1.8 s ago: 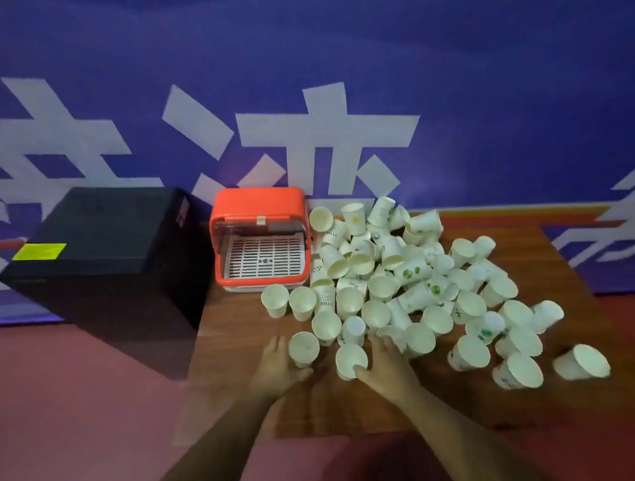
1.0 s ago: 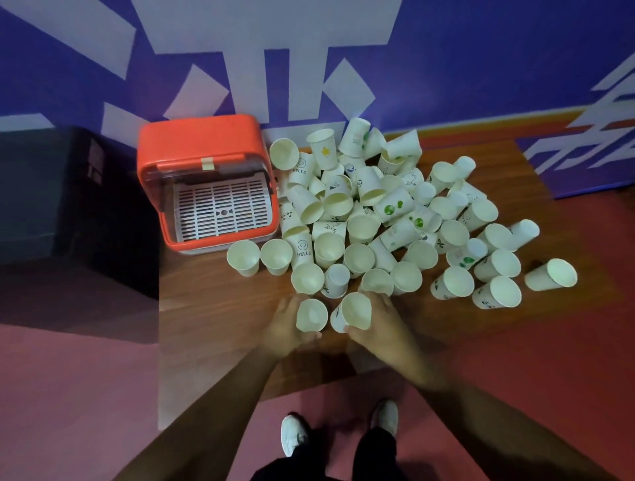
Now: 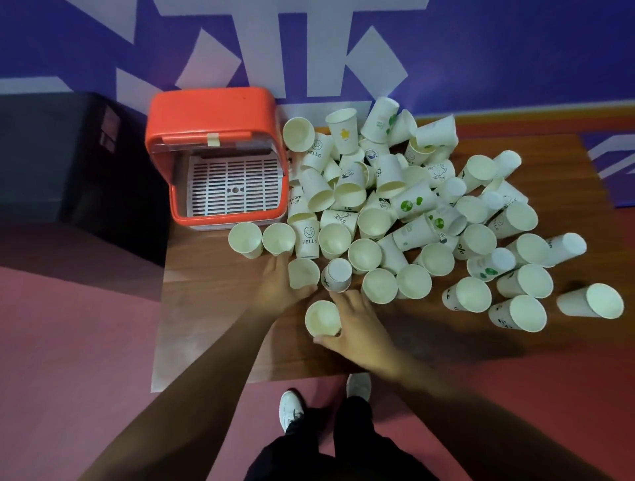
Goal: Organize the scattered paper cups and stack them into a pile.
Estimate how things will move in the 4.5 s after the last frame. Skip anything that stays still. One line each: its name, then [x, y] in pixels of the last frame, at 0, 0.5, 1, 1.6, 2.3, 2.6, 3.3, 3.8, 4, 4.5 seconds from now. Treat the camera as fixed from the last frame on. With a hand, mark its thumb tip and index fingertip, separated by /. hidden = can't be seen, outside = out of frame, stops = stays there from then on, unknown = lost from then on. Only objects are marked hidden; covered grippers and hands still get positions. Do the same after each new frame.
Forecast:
white paper cup: [304, 274] [304, 277] [293, 293] [335, 324] hidden hidden hidden hidden hidden hidden
white paper cup: [379, 286] [378, 288] [382, 290] [389, 305] [360, 321] [358, 327] [355, 329] [355, 329] [355, 329] hidden
white paper cup with black print: [336, 275] [336, 275] [336, 275] [336, 275] [336, 275] [336, 275] [346, 284] [323, 272] [319, 275] [331, 285]
white paper cup: [413, 282] [413, 282] [413, 282] [413, 282] [413, 282] [413, 282] [416, 290] [397, 310] [380, 321] [363, 336]
left hand: [315, 289]/[293, 256] [312, 293]/[296, 261] [303, 305]/[289, 267] [342, 341]/[333, 299] [310, 306]/[303, 298] [342, 290]/[326, 267] [350, 293]/[338, 262] [307, 270]/[292, 256] [295, 277]/[293, 263] [309, 285]/[310, 274]
right hand: [316, 338]/[330, 293] [382, 319]/[384, 314] [388, 311]/[393, 309] [386, 313]/[394, 305] [353, 344]/[364, 297] [354, 346]/[369, 303] [419, 310]/[421, 309] [398, 322]/[408, 321] [381, 337]/[389, 334] [359, 316]/[368, 291]

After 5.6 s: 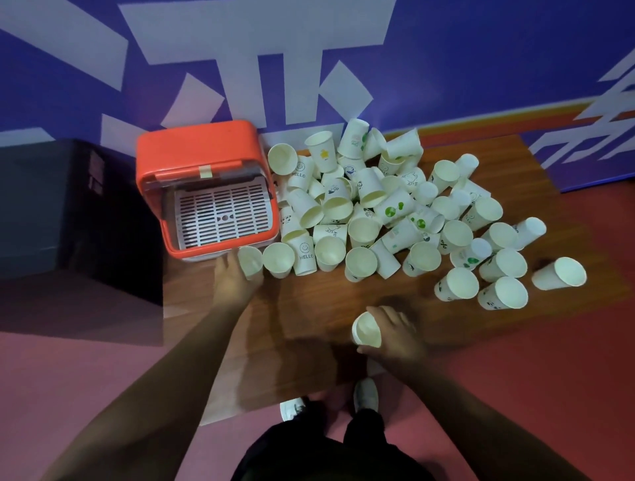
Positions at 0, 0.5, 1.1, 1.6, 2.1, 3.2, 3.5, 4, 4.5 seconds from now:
white paper cup with green print: [249, 262] [243, 282] [352, 301] [372, 311] hidden hidden hidden hidden hidden
white paper cup: [360, 264] [360, 264] [361, 261] [410, 268] [385, 284] [382, 294] [382, 294] hidden hidden
white paper cup: [278, 260] [278, 260] [278, 260] [278, 260] [278, 260] [314, 256] [373, 273] [382, 291] [375, 297]
white paper cup: [423, 259] [423, 259] [423, 259] [423, 259] [423, 259] [422, 257] [420, 260] [422, 257] [393, 280]
left hand: [266, 274]/[238, 250] [256, 289]/[231, 273] [359, 315]/[352, 278] [378, 328]/[369, 291] [320, 284]/[316, 263] [328, 271]/[296, 247] [380, 299]/[358, 259] [384, 317]/[373, 277] [345, 280]/[327, 253]
right hand: [355, 348]/[368, 307] [361, 295]/[373, 275] [371, 273]/[371, 271] [405, 277]/[411, 281] [375, 300]/[390, 258] [422, 276]/[426, 263] [429, 278]/[426, 274] [422, 273]/[430, 272] [384, 294]/[402, 262]

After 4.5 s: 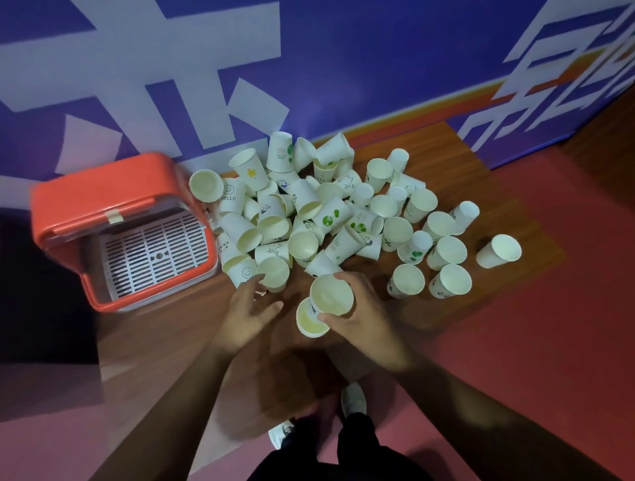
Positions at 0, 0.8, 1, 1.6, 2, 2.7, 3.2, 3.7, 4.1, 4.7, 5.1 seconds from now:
white paper cup: [330, 297] [318, 320] [318, 320] [318, 320] hidden hidden hidden hidden hidden hidden hidden
white paper cup: [273, 273] [278, 274] [277, 275] [308, 296] [319, 316] hidden hidden hidden hidden hidden hidden
white paper cup with black print: [406, 282] [406, 282] [404, 280] [387, 276] [355, 283] [314, 317] [321, 321] [321, 321] [321, 321] hidden hidden
white HELLO paper cup: [242, 273] [242, 273] [242, 273] [242, 273] [242, 273] [242, 273] [244, 277] [248, 293] [300, 303] [324, 320] hidden
white paper cup with black print: [322, 266] [322, 266] [322, 266] [322, 266] [322, 266] [322, 266] [322, 266] [317, 270] [330, 271] [336, 291] [317, 306]
left hand: [283, 305]/[266, 277] [287, 289]/[271, 256] [287, 291]/[271, 264] [314, 313]/[304, 275] [326, 335]/[317, 298] [244, 289]/[227, 290] [255, 274]/[235, 277] [261, 296]/[238, 279] [309, 323]/[289, 281] [340, 325]/[301, 281] [330, 321]/[309, 284]
right hand: [319, 315]/[334, 277] [356, 308]/[372, 287] [399, 298]/[408, 284] [392, 293]/[397, 290] [356, 296]/[365, 270] [308, 342]/[310, 292] [331, 280]/[343, 266] [320, 287]/[331, 271] [335, 280]/[336, 272] [350, 313]/[344, 274] [347, 306]/[341, 276]

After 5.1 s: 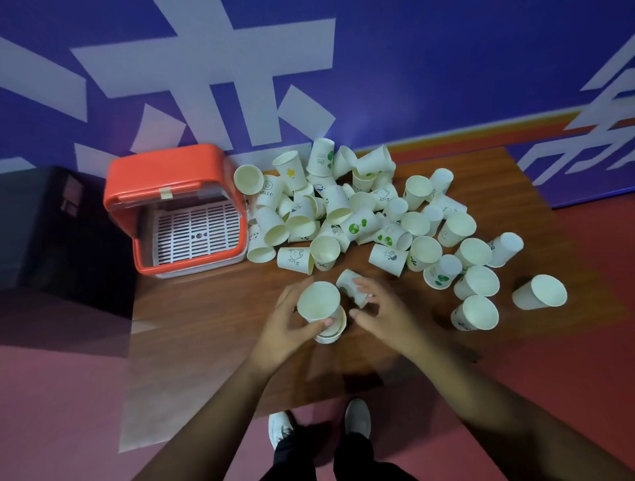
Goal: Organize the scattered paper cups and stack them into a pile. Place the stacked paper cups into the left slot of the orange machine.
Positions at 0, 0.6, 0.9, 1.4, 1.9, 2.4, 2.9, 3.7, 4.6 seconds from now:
white paper cup with black print: [319, 303] [326, 316] [326, 317] hidden hidden hidden hidden hidden hidden
stack of white paper cups: hidden hidden hidden [339, 308] [345, 305] [244, 269] [168, 232] [171, 221] [166, 217]
left hand: [330, 321]/[318, 282] [337, 339]/[323, 296] [331, 342]/[315, 301] [345, 326]/[336, 290] [355, 306]/[346, 284] [232, 266]/[237, 260] [154, 251]/[145, 226] [147, 221]/[150, 212] [151, 231]/[147, 224]
right hand: [352, 312]/[352, 281] [356, 302]/[369, 282] [354, 285]/[366, 259] [344, 300]/[343, 268] [358, 262]/[359, 261] [246, 241]/[241, 242] [167, 245]/[166, 222] [176, 221]/[166, 213] [180, 220]/[184, 219]

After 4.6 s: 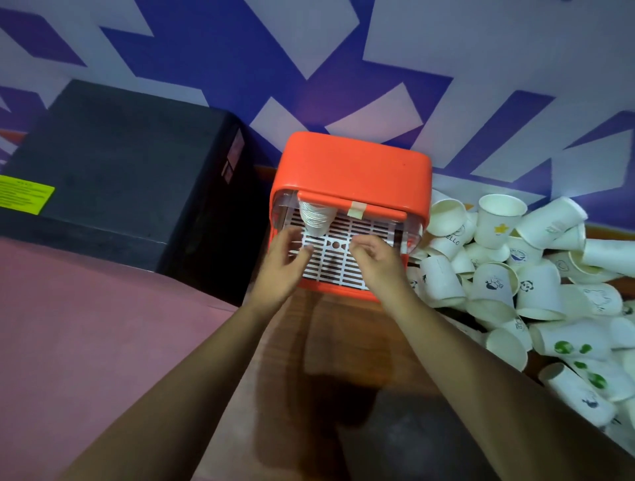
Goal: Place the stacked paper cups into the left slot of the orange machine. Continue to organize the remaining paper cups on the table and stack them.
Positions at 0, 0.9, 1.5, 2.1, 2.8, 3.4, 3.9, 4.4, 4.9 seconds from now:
white paper cup with line drawing: hidden [466, 352] [480, 381] [504, 430] hidden hidden hidden hidden hidden
white paper cup with percent print: [506, 348] [511, 357] [533, 384] [523, 418] [522, 433] [519, 433] [519, 433] [519, 433] hidden
white paper cup with panda print: [577, 395] [577, 395] [577, 395] [577, 395] [577, 395] [580, 396] [613, 431] outside outside
white paper cup with green print: [571, 338] [571, 338] [571, 338] [571, 338] [571, 338] [571, 338] [588, 346] [562, 378] [545, 441]
left hand: [311, 244]/[308, 232] [446, 358]/[465, 324] [480, 417]/[476, 365] [508, 442]/[490, 403] [507, 439]/[523, 419] [566, 361]/[554, 318] [591, 367]/[578, 316] [574, 390]/[559, 331] [560, 472]/[539, 411]
right hand: [350, 243]/[348, 238] [507, 389]/[505, 382] [555, 416]/[569, 427] [547, 458]/[535, 402] [519, 465]/[544, 417] [593, 407]/[590, 421] [621, 441]/[617, 446] outside/[634, 467] outside/[581, 433]

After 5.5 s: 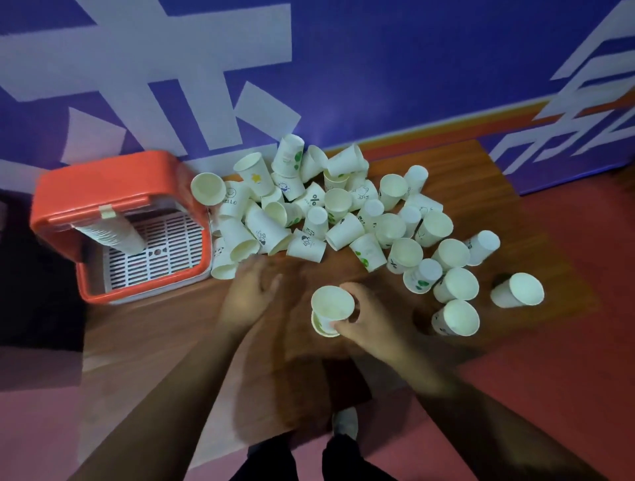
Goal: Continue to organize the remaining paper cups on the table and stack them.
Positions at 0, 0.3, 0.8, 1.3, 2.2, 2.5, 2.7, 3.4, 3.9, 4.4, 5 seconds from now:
white paper cup with green print: [331, 306] [326, 320] [326, 321] [326, 321] [326, 321] hidden hidden hidden hidden hidden hidden
white paper cup with black print: [238, 239] [240, 237] [248, 243] [259, 261] [310, 294] [323, 315] [324, 324] hidden hidden hidden hidden
white paper cup with green print: [368, 252] [368, 252] [368, 252] [360, 245] [352, 266] [366, 271] [365, 286] [322, 328] [321, 336] hidden hidden
white paper cup with panda print: [267, 230] [267, 230] [267, 230] [267, 230] [267, 230] [267, 230] [267, 230] [296, 308] [310, 305] [324, 330] [400, 312]
left hand: [280, 277]/[280, 263] [264, 252]/[246, 227] [264, 254]/[255, 242] [269, 273]/[267, 257] [312, 300]/[311, 267] [331, 330]/[326, 291] [334, 347]/[330, 301] [291, 323]/[288, 292] [305, 315]/[298, 299] [334, 353]/[329, 304] [412, 339]/[402, 296]
right hand: [331, 326]/[339, 289] [324, 343]/[333, 302] [350, 274]/[363, 259] [352, 254]/[362, 226] [345, 276]/[362, 251] [363, 275]/[378, 253] [362, 293]/[379, 259] [327, 352]/[330, 310] [351, 337]/[372, 301] [429, 331]/[459, 316] [463, 333]/[468, 332]

